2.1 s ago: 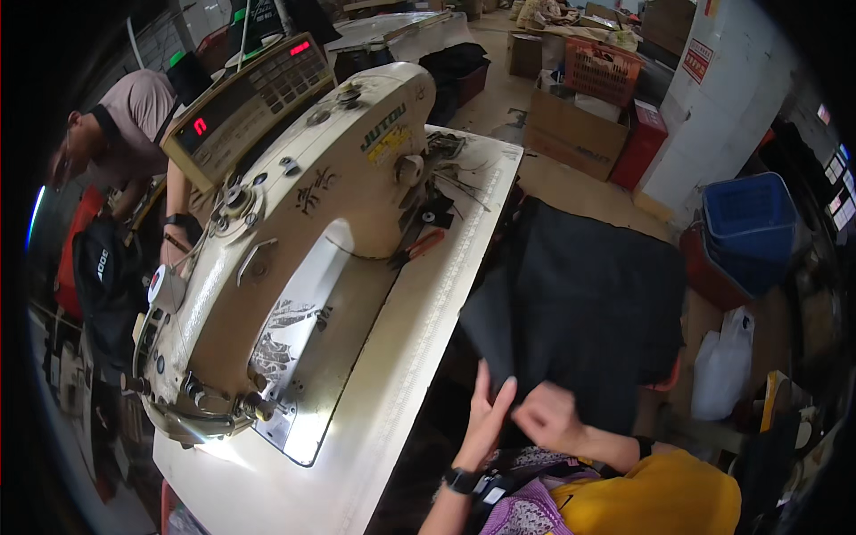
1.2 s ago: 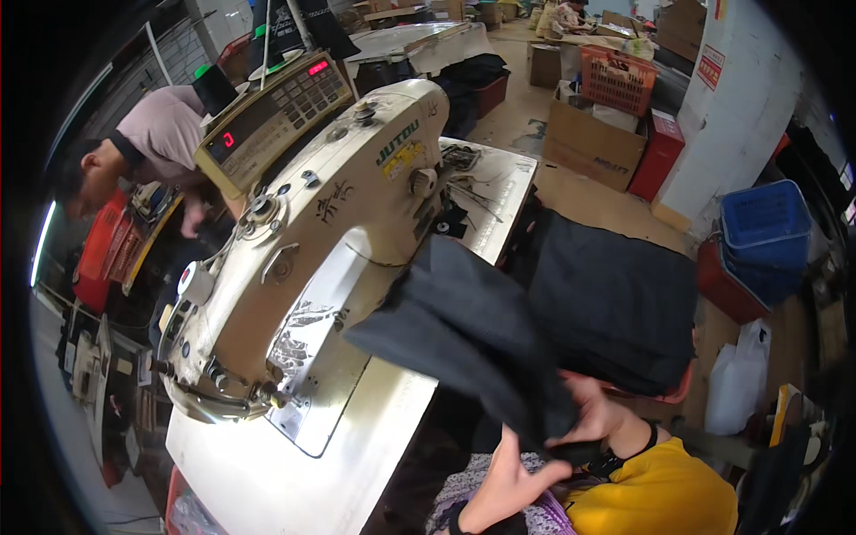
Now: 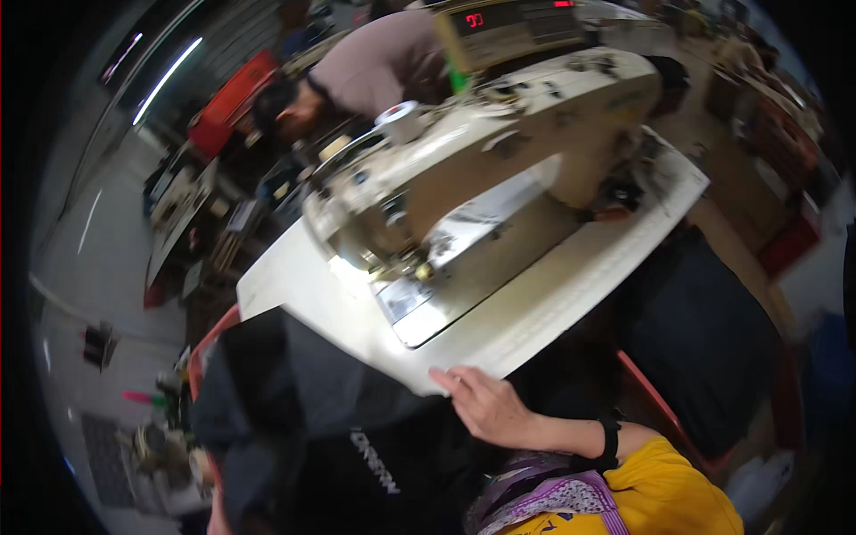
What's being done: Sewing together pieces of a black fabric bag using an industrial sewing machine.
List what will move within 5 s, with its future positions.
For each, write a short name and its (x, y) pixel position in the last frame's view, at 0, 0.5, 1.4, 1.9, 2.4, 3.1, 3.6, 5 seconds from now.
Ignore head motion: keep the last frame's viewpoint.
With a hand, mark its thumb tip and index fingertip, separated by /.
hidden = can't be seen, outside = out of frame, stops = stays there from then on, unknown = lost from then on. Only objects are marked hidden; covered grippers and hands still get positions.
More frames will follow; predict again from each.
black fabric bag with white lettering: (328, 428) (385, 399) (430, 361) (427, 366) (422, 366) (447, 364) (448, 364) (453, 358)
left hand: (244, 509)/(210, 493) (369, 384)/(399, 341) (383, 296)/(390, 282) (383, 313)/(393, 299) (384, 282)/(387, 269) (372, 316)/(374, 304) (362, 322)/(361, 293) (451, 349)/(433, 345)
right hand: (461, 399)/(433, 375) (443, 370)/(409, 356) (466, 289)/(447, 282) (466, 309)/(441, 300) (437, 355)/(426, 341) (478, 363)/(468, 340) (460, 339)/(443, 316) (500, 351)/(486, 319)

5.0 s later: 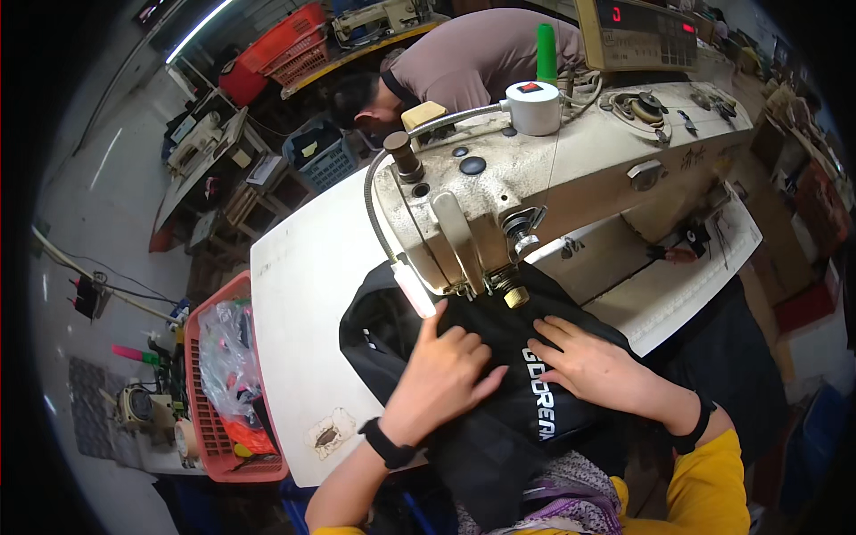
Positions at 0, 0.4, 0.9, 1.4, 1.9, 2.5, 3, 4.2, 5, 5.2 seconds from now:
black fabric bag with white lettering: (495, 381) (476, 380) (479, 389) (495, 379) (481, 369) (504, 384) (501, 377) (517, 383) (501, 387) (500, 392)
left hand: (497, 373)/(476, 365) (412, 334)/(415, 307) (438, 381)/(434, 371) (457, 332)/(433, 306) (477, 446)/(492, 399) (525, 382)/(513, 345) (485, 376)/(449, 308) (516, 387)/(503, 373) (432, 324)/(433, 301) (430, 335)/(422, 318)
right hand: (546, 380)/(537, 343) (546, 369)/(530, 335) (503, 422)/(477, 372) (544, 394)/(527, 350) (492, 370)/(470, 337) (528, 398)/(500, 360) (531, 402)/(507, 358) (525, 370)/(526, 336) (490, 370)/(470, 328) (505, 382)/(484, 345)

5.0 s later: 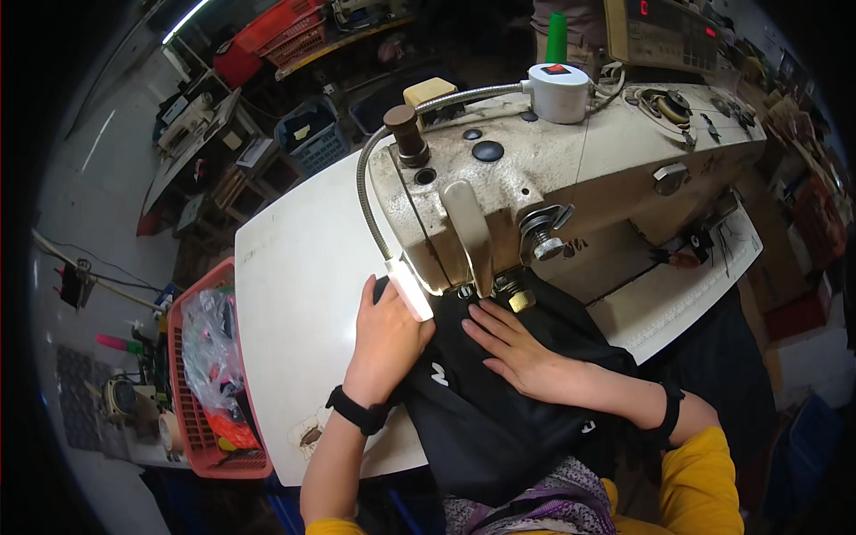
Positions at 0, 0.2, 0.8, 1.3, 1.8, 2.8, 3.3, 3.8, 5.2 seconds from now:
black fabric bag with white lettering: (495, 388) (495, 393) (495, 397) (499, 397) (499, 395) (505, 389) (503, 381) (500, 371) (502, 357)
left hand: (425, 320)/(426, 296) (423, 332)/(415, 314) (475, 363)/(453, 349) (480, 375)/(473, 328) (486, 369)/(476, 318) (489, 355)/(474, 310) (480, 349)/(470, 309) (489, 441)/(465, 439) (498, 431)/(469, 437)
right hand: (484, 369)/(465, 326) (500, 383)/(479, 343) (502, 395)/(489, 346) unknown

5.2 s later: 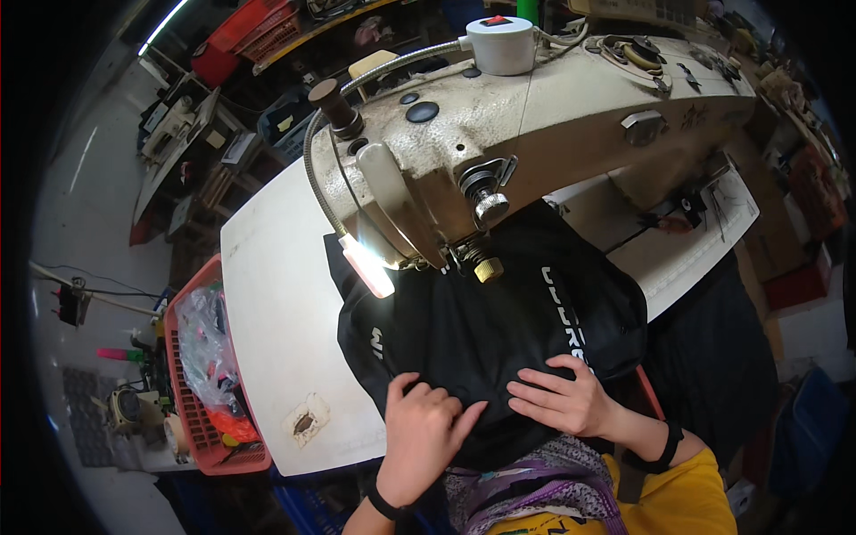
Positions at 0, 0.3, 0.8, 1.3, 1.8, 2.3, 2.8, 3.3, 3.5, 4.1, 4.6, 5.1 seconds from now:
black fabric bag with white lettering: (484, 334) (483, 336) (483, 332) (477, 325) (468, 323) (469, 329) (473, 322) (470, 333) (469, 325) (468, 315) (461, 313) (456, 311)
left hand: (484, 412)/(455, 419) (471, 408)/(456, 372) (502, 400)/(488, 351) (488, 415)/(488, 383) (502, 459)/(506, 430) (477, 473)/(507, 455) (461, 438)/(492, 416) (441, 474)/(452, 444) (503, 414)/(486, 357) (493, 393)/(467, 327) (460, 357)/(440, 284) (495, 416)/(490, 357)
right hand: (534, 410)/(514, 402) (543, 403)/(530, 396) (552, 391)/(534, 387) (536, 383)/(517, 367) (541, 400)/(520, 389) (535, 402)/(508, 380) (567, 394)/(505, 383) (552, 413)/(518, 391) (545, 416)/(516, 394) (535, 384)/(521, 365) (512, 345)/(494, 326) (543, 377)/(510, 369)

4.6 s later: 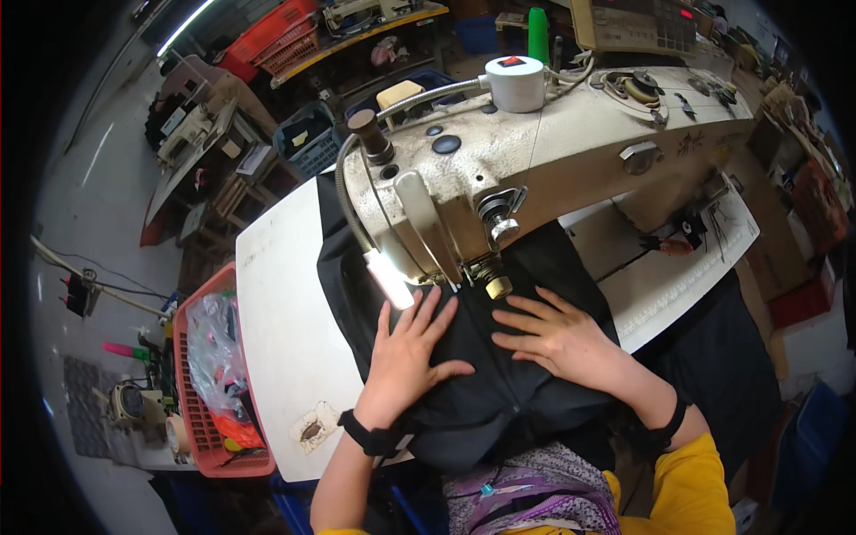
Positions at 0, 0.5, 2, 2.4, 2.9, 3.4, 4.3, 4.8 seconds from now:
black fabric bag with white lettering: (471, 328) (466, 326) (462, 318) (450, 300) (440, 295) (433, 295) (361, 258) (360, 264)
left hand: (468, 371)/(451, 299) (501, 428)/(497, 370) (498, 394)/(472, 342) (484, 368)/(455, 311) (468, 343)/(444, 286) (451, 362)/(476, 336) (431, 317)/(435, 297) (493, 418)/(439, 362)
right hand: (519, 360)/(502, 341) (548, 391)/(516, 382) (541, 402)/(520, 382) (525, 367)/(505, 351) (511, 341)/(494, 330) (511, 347)/(488, 339) (493, 316)/(477, 309) (494, 321)/(487, 306)

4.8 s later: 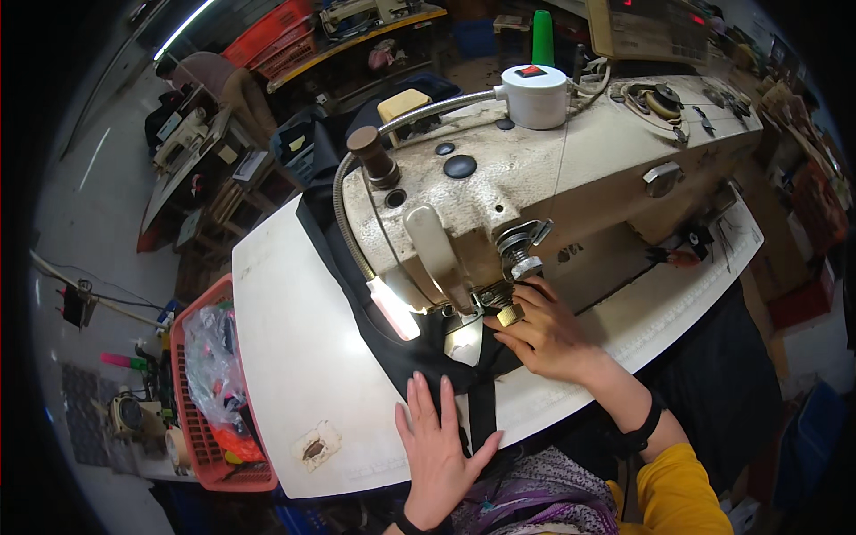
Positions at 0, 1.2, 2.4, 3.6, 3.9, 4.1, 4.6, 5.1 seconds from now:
black fabric bag with white lettering: (361, 281) (381, 335) (384, 332) (357, 231) (355, 204) (345, 214) (353, 192) (325, 217)
left hand: (499, 435)/(445, 381) (431, 432)/(400, 382) (455, 424)/(451, 377) (461, 334)/(418, 286) (432, 303)/(387, 265) (429, 297)/(398, 259) (426, 256)/(410, 228) (509, 417)/(508, 397)
right hand: (500, 339)/(492, 323) (525, 394)/(522, 382) (531, 371)/(517, 345) (502, 345)/(488, 311) (721, 307)/(724, 293) (712, 358)/(729, 352) (715, 366)/(719, 365) (786, 389)/(784, 379)

